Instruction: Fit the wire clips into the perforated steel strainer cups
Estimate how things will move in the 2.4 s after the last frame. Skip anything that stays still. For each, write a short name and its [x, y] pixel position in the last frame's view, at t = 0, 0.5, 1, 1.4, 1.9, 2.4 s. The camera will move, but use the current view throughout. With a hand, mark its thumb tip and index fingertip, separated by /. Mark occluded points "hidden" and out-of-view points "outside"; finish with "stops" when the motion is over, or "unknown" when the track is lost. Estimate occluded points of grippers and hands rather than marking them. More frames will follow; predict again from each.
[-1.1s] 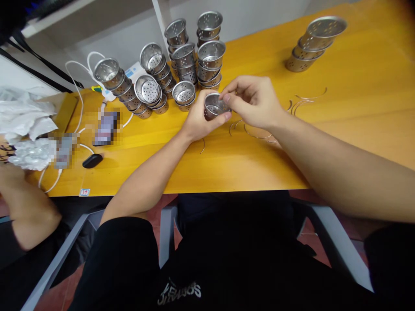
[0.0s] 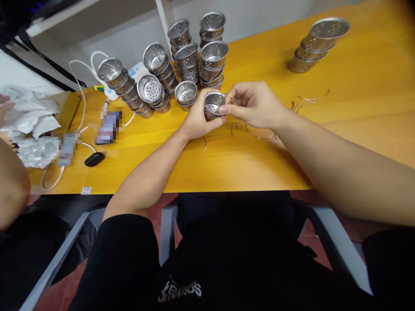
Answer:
perforated steel strainer cup: [215, 105] [213, 102] [213, 102] [213, 100] [184, 78] [185, 85]
left hand: [225, 114]/[219, 94] [222, 111]/[213, 88] [221, 113]/[211, 85] [221, 114]/[214, 81] [196, 90]/[171, 61] [194, 89]/[173, 72]
right hand: [216, 119]/[226, 109] [216, 113]/[222, 95] [216, 121]/[219, 108] [217, 120]/[213, 105] [230, 101]/[228, 85] [222, 105]/[223, 93]

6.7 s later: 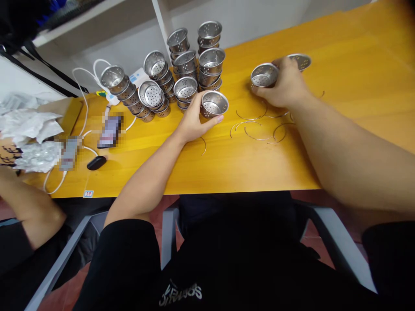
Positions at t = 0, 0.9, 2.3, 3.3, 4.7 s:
curved wire clip: hidden hidden [234, 124] [240, 101] [234, 88]

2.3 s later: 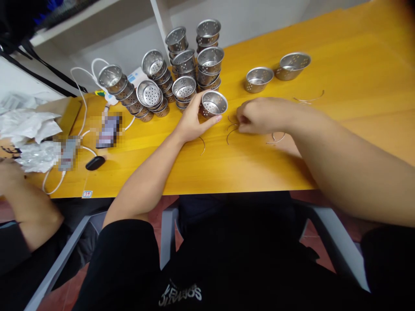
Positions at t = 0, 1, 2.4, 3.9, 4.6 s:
curved wire clip: [233, 124] [239, 100] [232, 87] [216, 109] [214, 111]
left hand: [216, 120]/[211, 91] [211, 119]/[206, 89] [215, 123]/[209, 91] [222, 125]/[217, 98] [221, 125]/[217, 96]
right hand: [241, 129]/[247, 125] [237, 109]/[241, 103] [233, 94]/[234, 92] [215, 113]/[225, 108] [215, 117]/[225, 111]

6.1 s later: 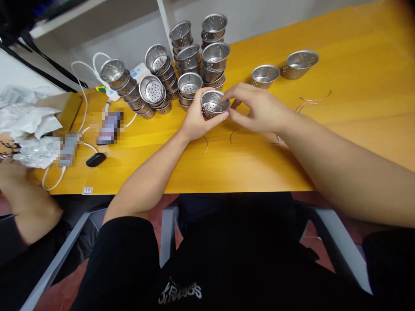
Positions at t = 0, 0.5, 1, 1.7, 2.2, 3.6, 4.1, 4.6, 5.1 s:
perforated steel strainer cup: [214, 105] [216, 105] [214, 96] [190, 77] [188, 79] [184, 79] [175, 78] [170, 76] [170, 75]
perforated steel strainer cup: [265, 76] [265, 76] [265, 76] [265, 76] [265, 76] [251, 81] stops
short stack of steel strainer cups: [186, 102] [186, 102] [186, 102] [186, 102] [186, 102] [184, 99] [177, 98] [174, 96] [174, 96]
stack of steel strainer cups: [161, 68] [161, 68] [161, 68] [161, 68] [161, 68] [161, 68] [155, 62] [153, 59] [152, 58]
left hand: [222, 117]/[213, 88] [221, 120]/[215, 87] [221, 112]/[210, 80] [196, 92]/[176, 61] [196, 90]/[175, 62] [212, 117]/[211, 96] [204, 110]/[200, 93] [201, 105]/[195, 93] [204, 107]/[203, 97]
right hand: [221, 117]/[215, 105] [222, 120]/[210, 110] [223, 111]/[216, 90] [223, 114]/[217, 94] [222, 117]/[217, 104] [246, 98]/[245, 95] [238, 100]/[245, 98] [236, 102]/[244, 97] [241, 99]/[244, 97]

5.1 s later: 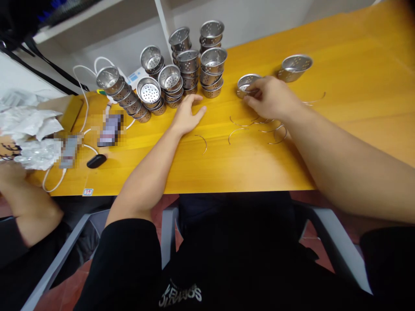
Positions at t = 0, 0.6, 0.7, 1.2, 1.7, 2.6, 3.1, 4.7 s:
perforated steel strainer cup: [248, 85] [213, 103] [213, 103] [207, 100] [208, 101] [210, 102] stops
perforated steel strainer cup: [295, 67] [295, 67] [295, 67] [291, 67] [286, 69] [290, 68] stops
left hand: [203, 109]/[202, 100] [224, 115]/[216, 92] [222, 114]/[214, 91] [214, 112]/[206, 86] [215, 113]/[207, 89] [213, 117]/[206, 90] [213, 117]/[207, 92] [215, 119]/[209, 94]
right hand: [239, 101]/[242, 99] [217, 119]/[211, 115] [224, 109]/[217, 103] [276, 83]/[297, 57] [275, 77]/[278, 70] [265, 97]/[267, 86] [270, 112]/[260, 112] unknown

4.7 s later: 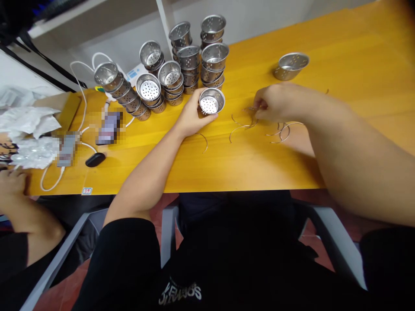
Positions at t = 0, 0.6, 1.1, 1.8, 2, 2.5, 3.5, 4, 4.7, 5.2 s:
perforated steel strainer cup: [211, 103] [210, 100] [208, 100] [206, 104] [204, 104] [207, 98] stops
curved wire clip: hidden [250, 91] [244, 85] [241, 88] [240, 88] [239, 86] [238, 88] [238, 89] stops
left hand: [216, 117]/[210, 91] [215, 116]/[208, 89] [210, 115]/[204, 89] [216, 120]/[209, 94] [215, 117]/[206, 93] [211, 111]/[204, 84] [213, 108]/[205, 84] [214, 113]/[201, 88] [215, 111]/[206, 84] [210, 112]/[204, 85]

